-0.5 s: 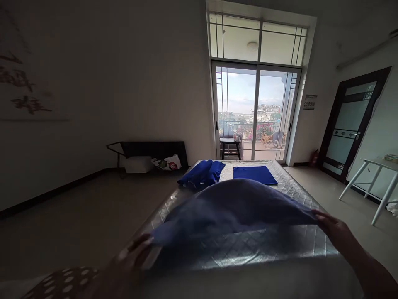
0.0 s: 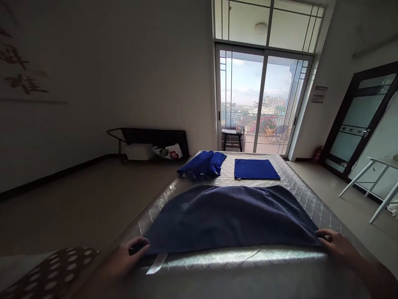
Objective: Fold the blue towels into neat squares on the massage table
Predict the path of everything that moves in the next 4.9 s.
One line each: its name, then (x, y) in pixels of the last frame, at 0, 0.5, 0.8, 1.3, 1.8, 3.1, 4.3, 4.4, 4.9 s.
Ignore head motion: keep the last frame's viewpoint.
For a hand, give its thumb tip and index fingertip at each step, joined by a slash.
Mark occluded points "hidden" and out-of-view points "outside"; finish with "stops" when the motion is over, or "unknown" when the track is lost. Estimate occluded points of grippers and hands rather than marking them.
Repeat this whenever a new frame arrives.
left hand: (151, 241)/(146, 245) (185, 187)/(181, 193) (188, 188)/(186, 190) (190, 190)/(192, 186) (184, 187)/(181, 183) (191, 190)/(192, 188) (193, 193)/(193, 188) stops
right hand: (318, 236)/(314, 236) (287, 185)/(286, 188) (287, 186)/(287, 189) (289, 184)/(288, 183) (291, 184)/(290, 183) (286, 188)/(285, 186) (232, 194)/(232, 188) (229, 196)/(229, 189) (260, 191)/(259, 186)

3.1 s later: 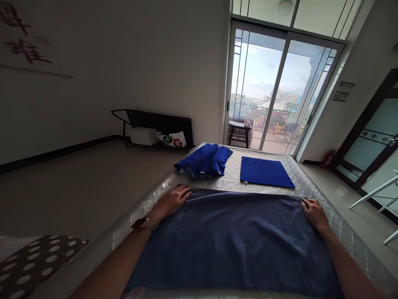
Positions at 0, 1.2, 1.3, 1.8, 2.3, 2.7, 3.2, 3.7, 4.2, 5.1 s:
left hand: (188, 191)/(191, 188) (191, 195)/(191, 187) (190, 196)/(190, 187) (190, 196)/(189, 187) (190, 195)/(190, 187) (196, 196)/(193, 186) (196, 197)/(192, 185) (197, 195)/(194, 186) (196, 195)/(192, 185) (190, 255)/(194, 228)
right hand: (301, 201)/(300, 198) (237, 203)/(238, 194) (233, 205)/(234, 195) (271, 202)/(269, 195) (295, 204)/(295, 197) (248, 201)/(248, 192) (290, 203)/(289, 195) (259, 200)/(259, 190) (292, 209)/(288, 201) (254, 246)/(256, 224)

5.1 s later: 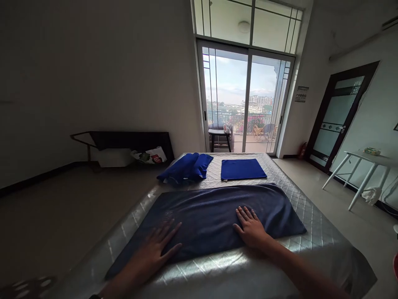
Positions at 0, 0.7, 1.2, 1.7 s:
left hand: (180, 244)/(182, 224) (168, 249)/(174, 229) (285, 234)/(281, 229) (309, 230)/(308, 230)
right hand: (232, 223)/(234, 208) (279, 214)/(277, 205) unknown

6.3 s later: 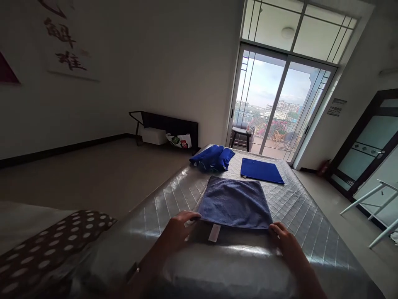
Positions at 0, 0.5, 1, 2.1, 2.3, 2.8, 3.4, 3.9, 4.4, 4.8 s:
dark grey-blue towel: (236, 202) (247, 219) (257, 171) (240, 208) stops
left hand: (200, 219)/(201, 217) (196, 180)/(195, 180) (219, 139)/(218, 139) (198, 225)/(201, 226) (199, 222)/(201, 224) (258, 220)/(258, 210) (214, 219)/(211, 206) (215, 222)/(211, 208) (256, 210)/(255, 201) (236, 202)/(234, 194)
right hand: (270, 228)/(265, 230) (308, 211)/(304, 204) (302, 154)/(299, 156) (272, 235)/(270, 242) (266, 220)/(263, 218) (259, 223)/(260, 211) (258, 223)/(261, 212) (257, 208)/(259, 200) stops

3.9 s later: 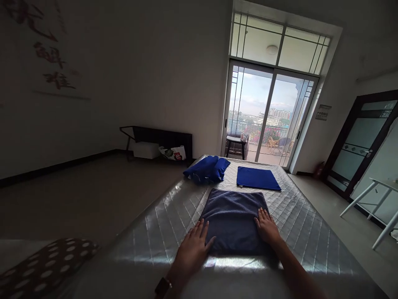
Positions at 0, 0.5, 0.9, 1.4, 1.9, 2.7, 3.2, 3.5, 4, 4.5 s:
left hand: (212, 236)/(208, 222) (254, 219)/(253, 209) (234, 213)/(230, 204) (216, 214)/(210, 204) (253, 204)/(253, 199) (218, 196)/(214, 190) (239, 201)/(238, 194) (222, 197)/(218, 191) (216, 193)/(213, 188) (251, 201)/(250, 195)
right hand: (255, 216)/(257, 207) (257, 215)/(258, 206) (257, 214)/(259, 205) (254, 200)/(254, 193) stops

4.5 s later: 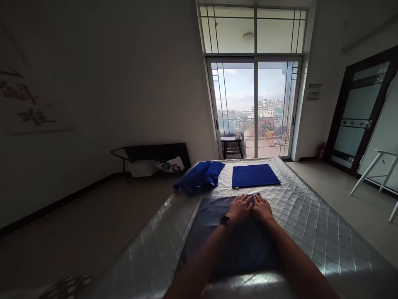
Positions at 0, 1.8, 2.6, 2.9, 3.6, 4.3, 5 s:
right hand: (252, 203)/(253, 194) (251, 200)/(253, 192) (250, 208)/(253, 199) (251, 209)/(254, 199) (255, 212)/(257, 201) (255, 219)/(257, 207) (257, 231)/(258, 217)

